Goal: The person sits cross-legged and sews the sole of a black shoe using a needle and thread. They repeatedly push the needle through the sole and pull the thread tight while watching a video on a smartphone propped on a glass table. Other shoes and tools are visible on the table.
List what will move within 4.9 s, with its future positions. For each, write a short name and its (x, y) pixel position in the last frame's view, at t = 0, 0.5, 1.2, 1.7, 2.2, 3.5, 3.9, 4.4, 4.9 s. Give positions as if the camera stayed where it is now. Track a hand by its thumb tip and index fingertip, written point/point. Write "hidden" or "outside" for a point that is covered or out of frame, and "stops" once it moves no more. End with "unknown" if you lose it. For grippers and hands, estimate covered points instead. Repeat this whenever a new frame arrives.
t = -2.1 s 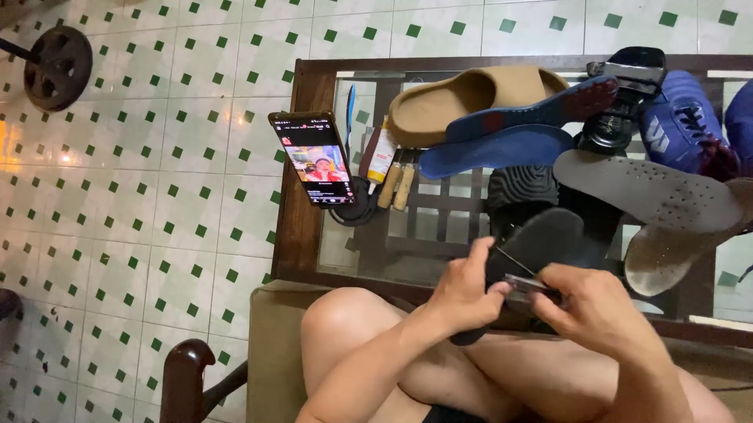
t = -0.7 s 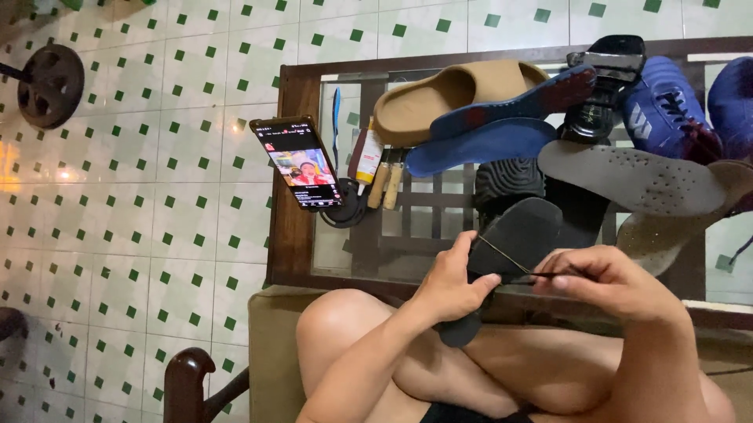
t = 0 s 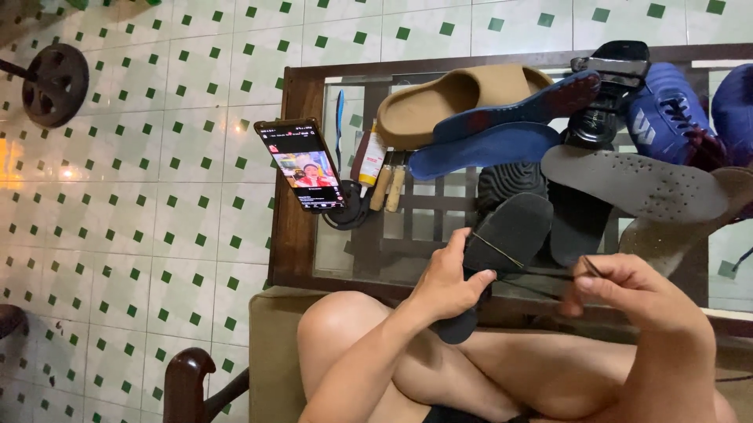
black sandal with rubber bands around its sole: (492, 261) (488, 260) (479, 252) (481, 254) (479, 251) (450, 224) (477, 231) (471, 229) (479, 232)
metal tweezers: (595, 270) (622, 265) (668, 266) (692, 254) (699, 263) hidden (535, 238) (574, 251) (551, 254)
black cord: (541, 275) (554, 274) (568, 267) (578, 258) (578, 270) (649, 293) (508, 247) (536, 254) (517, 243)
left hand: (491, 273)/(475, 234) (488, 269)/(470, 228) (480, 261)/(471, 230) (481, 262)/(474, 230) (479, 259)/(471, 228) (459, 244)/(441, 200) (473, 252)/(467, 204) (468, 238)/(460, 201) (442, 253)/(448, 210)
right hand: (579, 282)/(579, 308) (606, 277)/(625, 301) (656, 279)/(649, 294) (681, 255)/(656, 258) (681, 274)/(684, 293) (725, 257)/(714, 256) (512, 249)/(519, 226) (545, 257)/(541, 253) (518, 259)/(518, 250)

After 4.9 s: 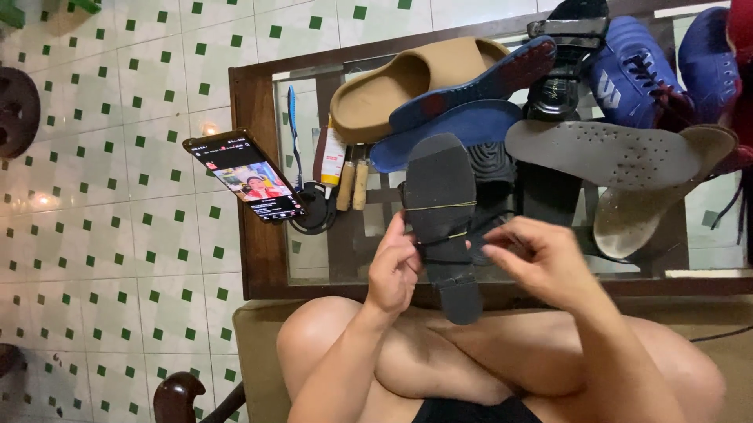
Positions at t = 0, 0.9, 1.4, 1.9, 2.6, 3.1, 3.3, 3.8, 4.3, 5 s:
metal tweezers: (518, 243) (489, 235) (496, 235) (498, 239) (478, 289) (462, 313) (460, 314) (504, 296) (479, 276) (468, 277)
black cord: (482, 235) (475, 231) (482, 230) (478, 231) (469, 249) (455, 258) (452, 259) (463, 259) (460, 246) (458, 254)
left hand: (408, 253)/(411, 206) (436, 269)/(426, 200) (452, 255)/(446, 213) (448, 249)/(450, 216) (447, 253)/(444, 218) (445, 245)/(441, 229) (452, 250)/(439, 233) (450, 253)/(439, 232) (456, 255)/(444, 225) (458, 260)/(446, 227)
right hand: (485, 252)/(483, 242) (448, 249)/(449, 230) (453, 253)/(455, 230) (475, 235)/(481, 215) (488, 274)/(472, 261) (465, 281)/(459, 281) (466, 285)/(455, 281) (480, 259)/(474, 247) (481, 248)/(466, 243) (476, 252)/(468, 244)

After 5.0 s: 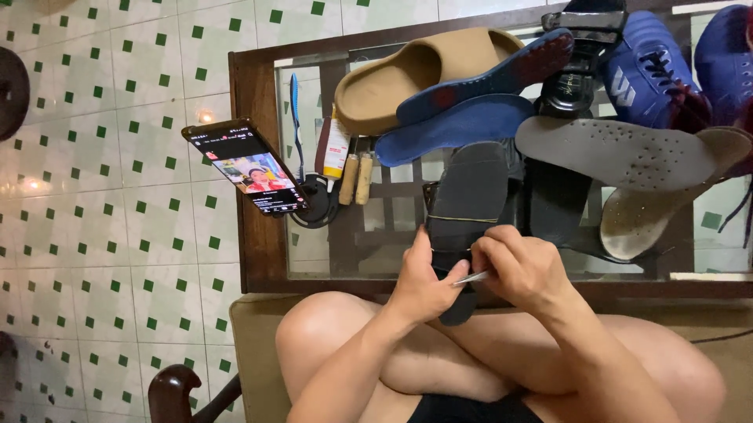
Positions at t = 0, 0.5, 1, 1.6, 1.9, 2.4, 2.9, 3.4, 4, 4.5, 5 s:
black sandal with rubber bands around its sole: (461, 231) (463, 232) (464, 233) (458, 229) (459, 232) (458, 233) (450, 227) (455, 232) (445, 225) (457, 227) (447, 224)
metal tweezers: (475, 277) (489, 279) (486, 287) (494, 262) (496, 266) (483, 257) (477, 244) (480, 238) (475, 247) (475, 243) (502, 249)
left hand: (466, 260)/(454, 225) (467, 253)/(456, 230) (468, 247)/(458, 231) (471, 254)/(458, 236) (472, 256)/(461, 232) (465, 256)/(450, 230) (444, 240)/(447, 215) (455, 238)/(453, 228) (453, 248)/(430, 220) (448, 243)/(453, 228) (455, 243)/(453, 241)
right hand: (484, 253)/(476, 244) (480, 256)/(479, 256) (476, 265)/(479, 261) (513, 275)/(511, 266) (514, 280)/(514, 269) (499, 270)/(500, 258) (495, 253)/(494, 244) (506, 254)/(493, 240) (489, 258)/(485, 248) (488, 255)/(484, 245) (513, 260)/(510, 247)

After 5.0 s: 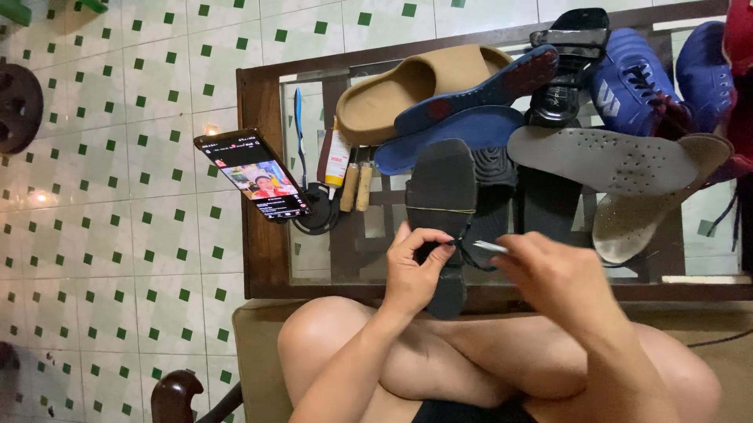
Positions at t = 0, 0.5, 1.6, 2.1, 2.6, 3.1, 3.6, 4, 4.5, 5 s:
black sandal with rubber bands around its sole: (442, 226) (465, 234) (466, 242) (467, 244) (475, 246) (462, 243) (462, 242) (462, 242) (455, 238) (449, 236)
metal tweezers: (494, 248) (487, 257) (477, 274) (499, 256) (524, 264) (543, 278) (596, 274) (629, 277) (662, 273) (698, 267)
black cord: (467, 253) (469, 260) (467, 270) (475, 272) (485, 274) (495, 271) (517, 271) (535, 270) (543, 267) (547, 261)
left hand: (450, 244)/(448, 242) (466, 255)/(464, 256) (461, 264)/(462, 266) (462, 263)/(459, 269) (458, 265)/(463, 268) (448, 259)/(454, 264) (448, 260)/(454, 263) (448, 259)/(454, 263) (442, 255)/(449, 259) (440, 252)/(445, 256)
right hand: (505, 258)/(501, 245) (485, 260)/(472, 251) (490, 282)/(495, 269) (494, 270)/(513, 281) (501, 268)/(546, 273) (515, 288)/(557, 288) (568, 285)/(593, 292) (593, 291)/(600, 303) (624, 284)/(639, 300) (657, 280)/(665, 289)

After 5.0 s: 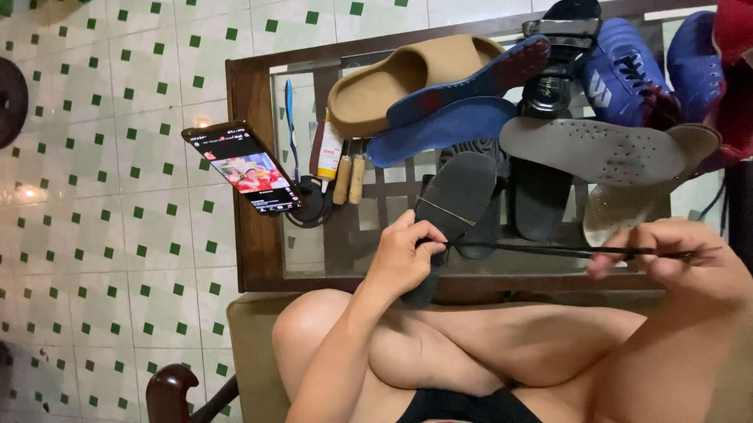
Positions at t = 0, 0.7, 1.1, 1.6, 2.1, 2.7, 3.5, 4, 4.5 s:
black sandal with rubber bands around its sole: (445, 226) (424, 196) (456, 212) (462, 216) (457, 215) (450, 211) (446, 219) (478, 239) (543, 216)
metal tweezers: (689, 254) (558, 230) (505, 220) (537, 229) (533, 223) (487, 279) (543, 219) (528, 240) (580, 228)
black cord: (541, 249) (564, 240) (482, 223) (491, 225) (483, 226) (466, 248) (495, 234) (491, 277) (544, 257)
left hand: (435, 242)/(441, 246) (426, 218)/(427, 208) (443, 234)/(430, 221) (447, 238)/(436, 229) (444, 227)/(442, 225) (441, 220)/(445, 220) (449, 243)/(435, 231) (472, 271)/(461, 255) (330, 248)/(329, 244)
right hand: (649, 266)/(657, 276) (699, 227)/(682, 200) (487, 234)/(489, 200) (502, 219)/(502, 219) (499, 235)/(497, 228) (488, 256)/(471, 259) (504, 230)/(508, 204) (495, 252)/(509, 261) (546, 235)/(558, 243)

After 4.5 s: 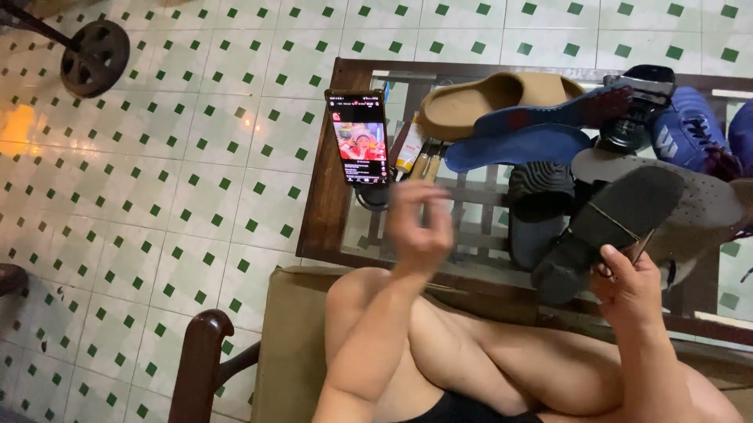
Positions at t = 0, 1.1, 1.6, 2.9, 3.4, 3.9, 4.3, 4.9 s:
black sandal with rubber bands around its sole: (606, 231) (584, 225) (585, 226) (542, 238) (516, 236) (499, 253) (481, 235) (488, 218)
metal tweezers: (641, 247) (617, 238) (617, 239) (585, 241) (593, 267) (557, 282) (526, 271) (525, 275)
black cord: (601, 269) (579, 258) (579, 258) (555, 264) (552, 262) (527, 269) (504, 257) (523, 246)
left hand: (437, 200)/(440, 194) (359, 156)/(338, 144) (380, 157)/(341, 142) (542, 271)/(532, 244) (517, 260)/(512, 235) (502, 267)/(504, 257) (483, 245)/(493, 239) (502, 241)/(495, 225)
right hand: (607, 249)/(617, 258) (588, 237)/(601, 255) (587, 237)/(600, 256) (555, 252)/(555, 250) (559, 277)/(557, 271) (543, 276)/(544, 267) (524, 265)/(514, 254) (545, 274)/(519, 265)

